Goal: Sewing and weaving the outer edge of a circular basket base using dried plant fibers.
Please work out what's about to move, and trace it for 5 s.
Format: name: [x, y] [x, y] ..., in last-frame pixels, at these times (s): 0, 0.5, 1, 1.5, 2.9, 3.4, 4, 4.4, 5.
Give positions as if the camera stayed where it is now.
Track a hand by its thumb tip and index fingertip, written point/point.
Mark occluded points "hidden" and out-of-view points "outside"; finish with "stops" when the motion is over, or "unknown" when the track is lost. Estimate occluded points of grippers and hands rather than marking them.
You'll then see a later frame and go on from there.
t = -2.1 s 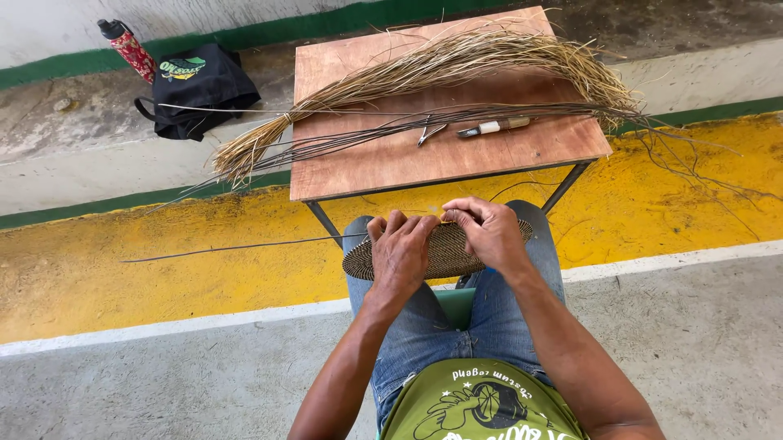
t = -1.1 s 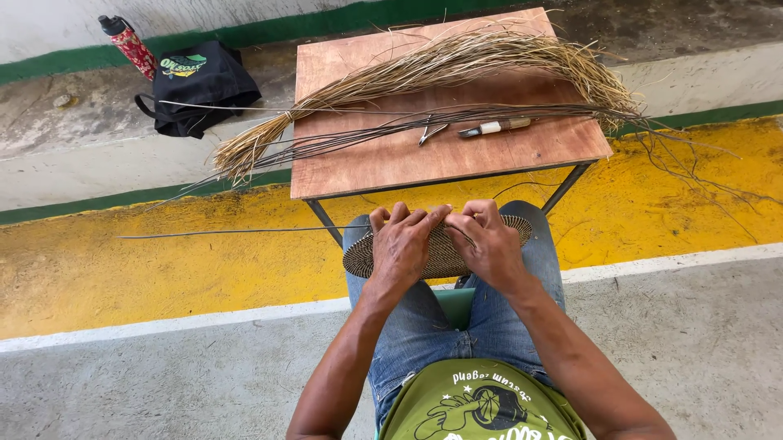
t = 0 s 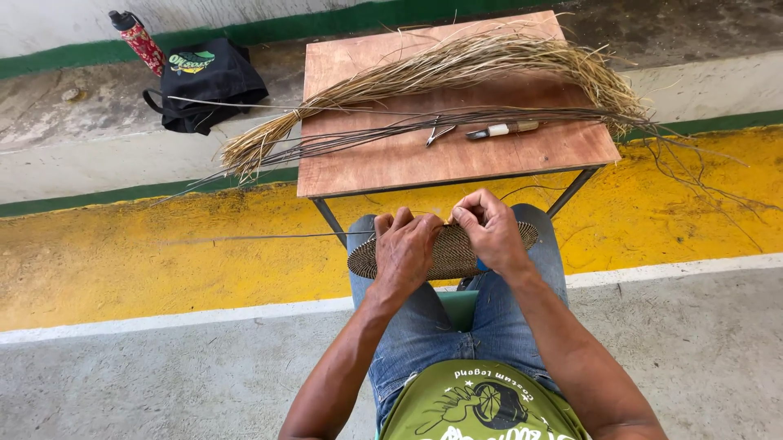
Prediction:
left hand: [441, 230]/[439, 226] [448, 227]/[438, 225] [435, 228]/[435, 221] [430, 234]/[434, 218] [429, 237]/[445, 204] [431, 230]/[444, 211] [436, 217]/[434, 213] [434, 222]/[432, 218] [441, 217]/[430, 195]
right hand: [458, 210]/[461, 209] [453, 212]/[449, 197] [453, 224]/[447, 211] [451, 224]/[446, 212] [454, 217]/[447, 223] [449, 230]/[450, 217] [438, 261]/[443, 252] [447, 218]/[448, 210] [448, 215]/[444, 208]

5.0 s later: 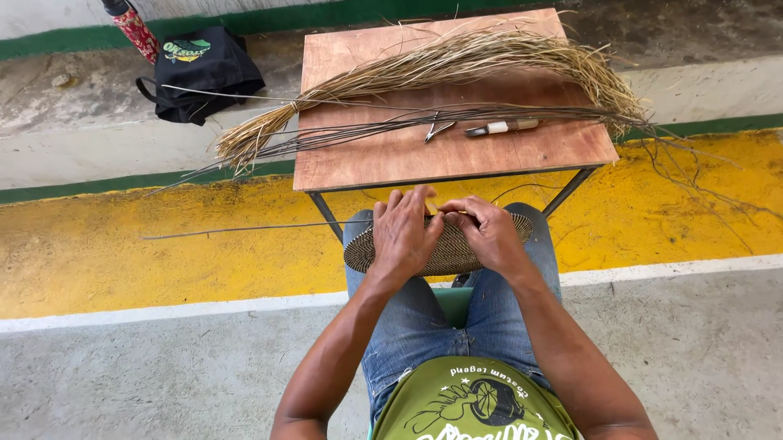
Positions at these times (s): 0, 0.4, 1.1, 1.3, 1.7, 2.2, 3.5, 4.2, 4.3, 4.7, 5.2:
oval woven basket base: [437, 244] [438, 248] [439, 249] [439, 247] [439, 251] [438, 248] [440, 248] [441, 282] stops
blue-handled awl: hidden hidden hidden [498, 254] [490, 273] [480, 296] [441, 273] hidden hidden hidden hidden
knife with white-taped wooden handle: [500, 127] [500, 127] [500, 127] [500, 127] [500, 127] [500, 127] [500, 127] [500, 127] [500, 127] [491, 143] [489, 153]
left hand: [442, 216]/[431, 195] [427, 225]/[429, 219] [437, 225]/[424, 221] [437, 225]/[424, 220] [436, 228]/[424, 223] [430, 221]/[431, 216] [439, 238]/[437, 221] [421, 221]/[425, 223] [420, 223]/[426, 227] [418, 222]/[419, 223] [412, 222]/[413, 226]
right hand: [450, 215]/[445, 208] [441, 224]/[442, 212] [435, 223]/[438, 214] [441, 214]/[444, 214] [436, 225]/[439, 218] [461, 237]/[461, 235] [447, 250]/[432, 244] [499, 163]/[499, 159] [492, 149]/[494, 139] [492, 148]/[490, 135] [482, 143]/[488, 131]

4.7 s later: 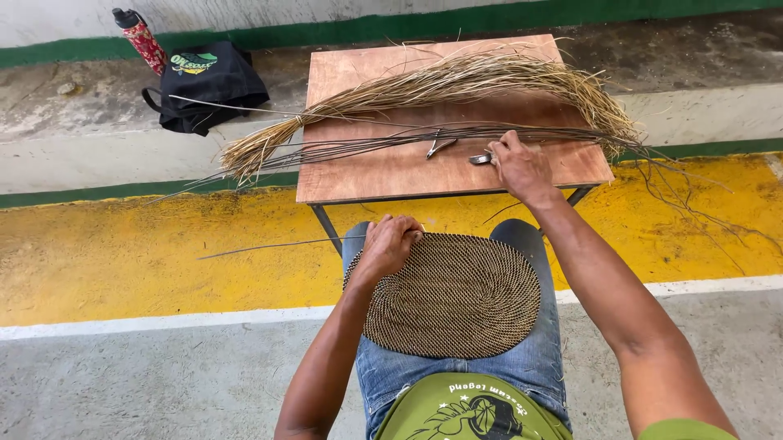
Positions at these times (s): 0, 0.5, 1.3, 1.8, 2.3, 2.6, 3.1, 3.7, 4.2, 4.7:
blue-handled awl: hidden hidden [535, 131] hidden hidden hidden hidden hidden [689, 277] hidden
knife with white-taped wooden handle: [492, 158] [491, 168] [528, 103] [521, 82] [486, 209] [527, 223] [540, 223] [613, 203] [728, 248] [510, 306]
tied bundle of straw-colored fibers: [436, 81] [436, 81] [436, 81] [436, 81] [436, 81] [436, 81] [438, 98] [426, 99] [430, 94] [429, 90]
single long pale fiber strand: hidden hidden hidden hidden [448, 176] [471, 182] [476, 178] [518, 172] [712, 151] [518, 215]
left hand: [419, 234]/[420, 235] [413, 234]/[413, 237] [414, 239]/[413, 241] [414, 239]/[411, 233] [460, 191]/[464, 195] [446, 151]/[447, 160] [347, 129]/[359, 101] [296, 129]/[302, 135] [318, 127]/[321, 123] [493, 247]/[503, 251]
right hand: [492, 162]/[490, 149] [483, 156]/[489, 145] [508, 90]/[516, 91] [508, 88]/[514, 92] [471, 215]/[476, 214] [512, 230]/[518, 232] [520, 227]/[524, 224] [596, 197]/[600, 199] [705, 226]/[699, 232] [493, 310]/[490, 304]

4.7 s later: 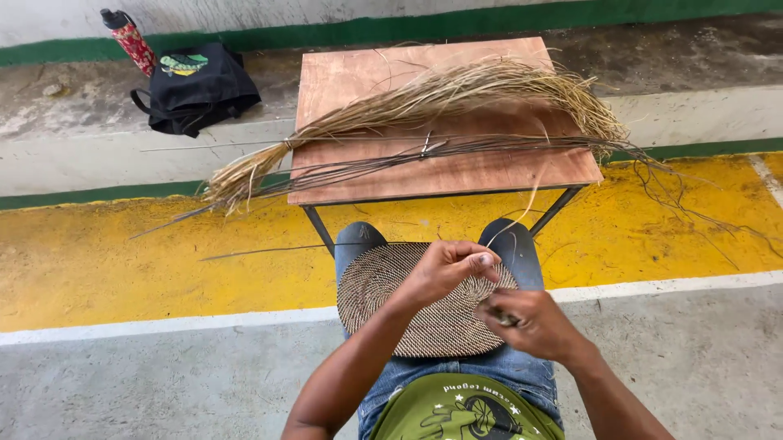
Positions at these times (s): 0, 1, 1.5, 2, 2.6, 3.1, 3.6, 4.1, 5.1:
knife with white-taped wooden handle: [503, 318] [618, 390] [619, 292] [512, 242] [520, 297] [502, 270] [509, 270] [511, 282] [527, 280]
single long pale fiber strand: [511, 224] [468, 231] [434, 203] [462, 232] [454, 228] [472, 248] [477, 251] [485, 265] [491, 268]
left hand: [486, 256]/[496, 259] [394, 141]/[404, 143] [425, 187]/[434, 192] [462, 239]/[464, 240] [444, 242]/[448, 243] [466, 250]/[467, 254] [470, 259]/[472, 262] [477, 270]/[482, 283] [476, 274]/[483, 289]
right hand: [486, 318]/[483, 312] [600, 402]/[613, 407] [623, 273]/[596, 269] [492, 243]/[500, 204] [517, 265]/[498, 252] [492, 250]/[480, 230] [499, 253]/[485, 238] [503, 268]/[491, 253] [517, 268]/[508, 258]

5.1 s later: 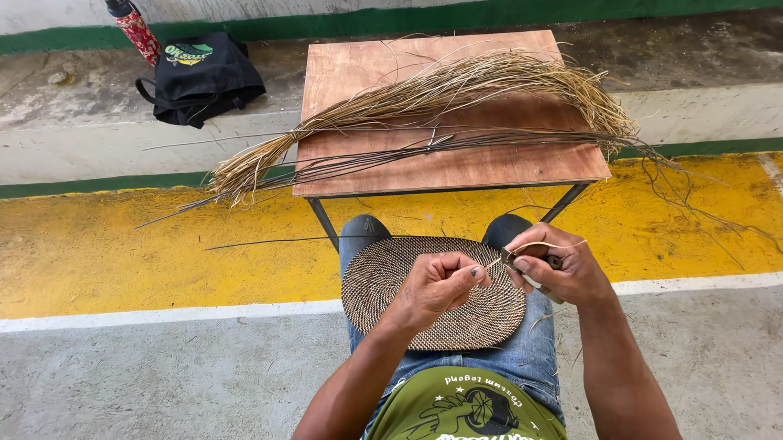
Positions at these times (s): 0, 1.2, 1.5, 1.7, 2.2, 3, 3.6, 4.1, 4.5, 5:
oval woven basket base: [433, 293] [433, 293] [433, 293] [433, 293] [437, 292] [446, 251] stops
blue-handled awl: hidden hidden [507, 141] [517, 180] [544, 292] [590, 290] hidden hidden hidden hidden
knife with white-taped wooden handle: [530, 275] [492, 179] [456, 157] [448, 152] [479, 151] stops
single long pale fiber strand: [493, 263] [440, 247] [444, 250] [439, 246] [471, 239] [643, 225] [473, 215] stops
left hand: [478, 268]/[486, 284] [428, 258]/[436, 269] [434, 259]/[440, 270] [432, 251]/[437, 263] [414, 219]/[409, 222] [424, 223]/[420, 222] [443, 244]/[441, 239] [446, 248]/[446, 240] stops
right hand: [520, 262]/[511, 253] [485, 177]/[482, 176] [451, 158]/[453, 154] [455, 152]/[449, 143] [512, 260]/[505, 265] [594, 245]/[592, 245] [470, 222]/[464, 223] [462, 232]/[458, 233] stops

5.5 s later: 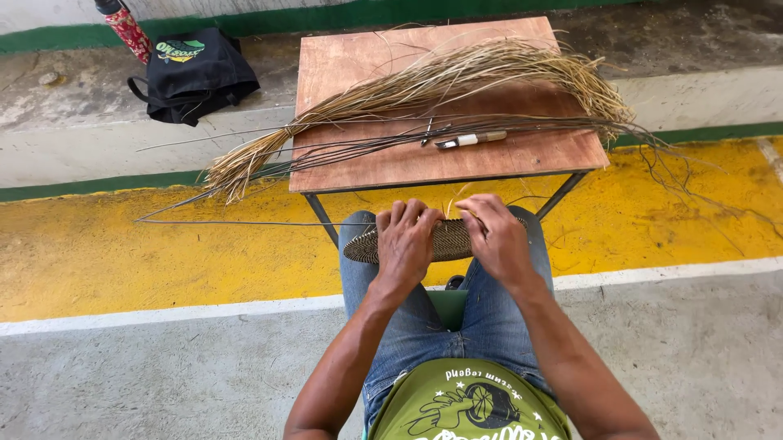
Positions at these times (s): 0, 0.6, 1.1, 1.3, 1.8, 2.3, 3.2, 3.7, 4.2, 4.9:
blue-handled awl: hidden hidden [530, 279] [495, 275] hidden hidden hidden hidden hidden hidden
single long pale fiber strand: [456, 199] [476, 245] [462, 275] [482, 228] [453, 220] [454, 217] [447, 213] [452, 247] [467, 274] [533, 308]
left hand: [433, 227]/[440, 216] [430, 224]/[437, 214] [430, 234]/[442, 220] [429, 236]/[443, 219] [423, 245]/[440, 221] [423, 243]/[441, 222] [432, 229]/[434, 218] [432, 218]/[429, 214] stops
right hand: [462, 218]/[458, 208] [529, 270]/[530, 266] [541, 219]/[535, 212] [478, 221]/[468, 212] [456, 218]/[457, 211] [452, 218]/[457, 218] [450, 221]/[449, 212] [465, 262]/[461, 257] [445, 240]/[438, 230] [446, 369]/[443, 362]

